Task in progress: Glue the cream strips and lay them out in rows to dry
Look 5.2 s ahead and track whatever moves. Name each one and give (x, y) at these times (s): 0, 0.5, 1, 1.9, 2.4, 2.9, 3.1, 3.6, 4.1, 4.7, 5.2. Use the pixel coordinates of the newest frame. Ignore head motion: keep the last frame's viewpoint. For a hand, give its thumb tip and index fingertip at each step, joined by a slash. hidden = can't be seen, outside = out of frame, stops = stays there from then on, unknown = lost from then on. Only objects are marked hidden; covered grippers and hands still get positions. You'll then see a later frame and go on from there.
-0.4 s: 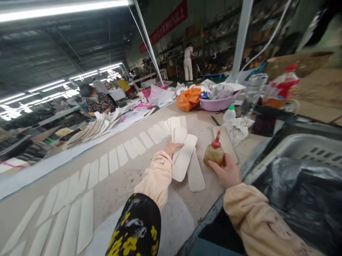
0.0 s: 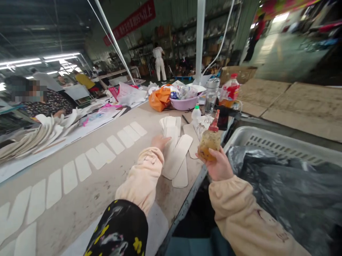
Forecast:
glue bottle with red nozzle: (209, 142) (209, 151) (214, 167) (154, 230) (148, 233) outside outside outside outside outside outside
cream strip: (178, 156) (179, 154) (181, 153) (133, 230) (127, 234) (117, 241) stops
left hand: (171, 139)/(166, 140) (179, 172)/(175, 170) (171, 167)/(173, 163) outside outside outside outside outside outside outside outside
right hand: (210, 151)/(212, 143) (213, 157)/(216, 150) (220, 171)/(219, 163) (163, 217)/(160, 204) (154, 244)/(162, 205) outside outside/(141, 225) outside/(147, 229) outside outside/(145, 229) outside

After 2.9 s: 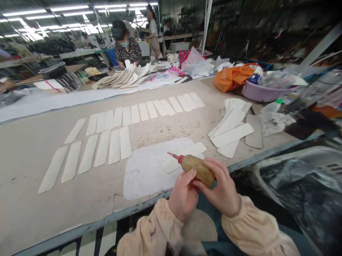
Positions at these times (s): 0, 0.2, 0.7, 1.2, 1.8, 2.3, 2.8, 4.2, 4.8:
glue bottle with red nozzle: (196, 169) (191, 166) (202, 164) (199, 169) (203, 165) (195, 171) (187, 168) (222, 153) (195, 164)
left hand: (194, 171)/(199, 166) (188, 170)/(193, 163) (199, 181)/(198, 167) (189, 171)/(194, 167) (197, 174)/(200, 166) (166, 176)/(169, 171) stops
right hand: (199, 180)/(206, 162) (202, 179)/(210, 154) (208, 168)/(212, 158) (207, 178)/(205, 172) (208, 171)/(215, 156) (197, 179)/(198, 167) (191, 176)/(191, 166) (224, 154)/(231, 149) (196, 166)/(201, 156)

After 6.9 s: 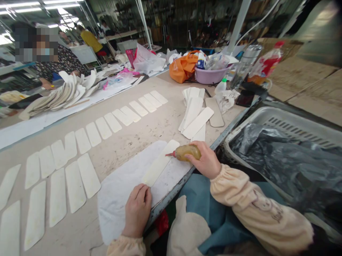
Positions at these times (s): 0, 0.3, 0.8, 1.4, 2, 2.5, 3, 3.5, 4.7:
glue bottle with red nozzle: (186, 152) (196, 141) (199, 142) (219, 147) (231, 150) (227, 151) (229, 150) (231, 148) (202, 159)
cream strip: (160, 164) (160, 164) (160, 164) (158, 161) (58, 159) (105, 162) (102, 163) (101, 165) (101, 165)
cream strip: (198, 122) (198, 122) (198, 122) (198, 122) (198, 122) (198, 122) (198, 122) (198, 122) (155, 165)
left hand: (148, 191)/(149, 188) (148, 190)/(149, 188) (149, 190)/(148, 187) (134, 186)/(138, 188) (78, 165)/(76, 170) (115, 179)/(113, 179) (111, 177)/(111, 178) (173, 139)/(171, 139) (148, 194)/(149, 187)
right hand: (187, 155)/(189, 145) (196, 142)/(201, 134) (199, 142)/(203, 134) (223, 146)/(223, 138) (239, 147)/(234, 143) (233, 147)/(230, 145) (235, 146)/(231, 144) (241, 144)/(233, 141) (207, 159)/(206, 148)

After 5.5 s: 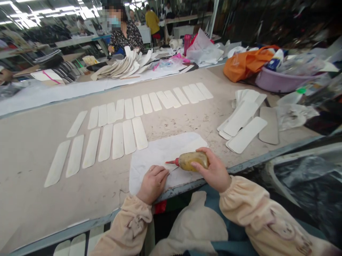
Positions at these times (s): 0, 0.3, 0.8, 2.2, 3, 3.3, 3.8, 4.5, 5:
glue bottle with red nozzle: (192, 161) (192, 159) (220, 145) (199, 165) (233, 148) (205, 157) (228, 145) (235, 147) (259, 155)
left hand: (167, 175)/(170, 173) (167, 174)/(170, 173) (167, 175)/(169, 173) (165, 177)/(169, 174) (165, 176)/(168, 173) (166, 176)/(169, 173) (166, 176)/(168, 173) (166, 175)/(168, 172) (164, 166)/(163, 168)
right hand: (193, 162)/(197, 152) (194, 160)/(198, 151) (221, 145)/(229, 138) (200, 164)/(204, 155) (235, 148)/(243, 142) (205, 158)/(209, 148) (230, 144)/(237, 138) (237, 146)/(243, 141) (265, 156)/(266, 149)

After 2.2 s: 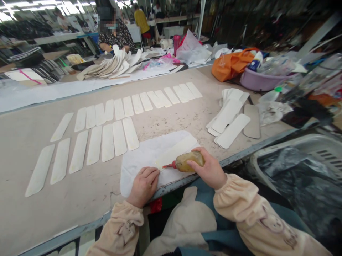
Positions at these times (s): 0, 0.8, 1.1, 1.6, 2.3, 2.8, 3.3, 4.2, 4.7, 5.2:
glue bottle with red nozzle: (189, 162) (220, 144) (194, 154) (215, 142) (222, 142) (242, 149) (265, 165) (264, 164) (272, 163) (280, 163)
cream strip: (174, 152) (174, 152) (174, 152) (174, 152) (174, 152) (170, 147) (153, 134) (144, 128) stops
left hand: (157, 176)/(161, 172) (157, 175)/(160, 172) (158, 175)/(161, 172) (158, 175)/(160, 172) (158, 174)/(160, 171) (155, 165)/(155, 168) (157, 152)/(156, 151) (150, 143)/(148, 145) (163, 134)/(159, 134) (225, 140)/(221, 141)
right hand: (189, 161)/(193, 152) (221, 143)/(228, 138) (194, 155)/(197, 145) (217, 140)/(223, 134) (223, 142)/(229, 137) (247, 149)/(248, 143) (277, 164)/(274, 161) (276, 163)/(271, 161) (289, 163)/(277, 159) (298, 164)/(285, 161)

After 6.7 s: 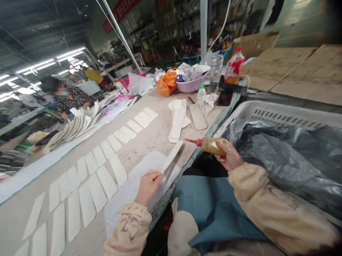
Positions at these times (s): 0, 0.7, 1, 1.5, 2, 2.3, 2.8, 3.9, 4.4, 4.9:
glue bottle with red nozzle: (214, 146) (214, 147) (189, 159) (151, 187) (152, 183) (161, 165) (170, 151) (161, 180) (173, 152) (156, 177)
cream strip: (172, 156) (155, 167) (149, 179) (145, 185) stops
cream strip: (172, 166) (165, 164) stops
left hand: (160, 176)/(163, 178) (145, 188)/(147, 184) (141, 214)/(144, 205) (142, 219)/(145, 211) stops
right hand: (219, 143)/(218, 142) (219, 145)/(217, 142) (192, 156)/(193, 150) (151, 187)/(153, 175) (151, 183)/(153, 172) (161, 165)/(163, 155) (168, 151)/(172, 142) (159, 180)/(162, 169) (172, 152)/(176, 144) (156, 177)/(158, 166)

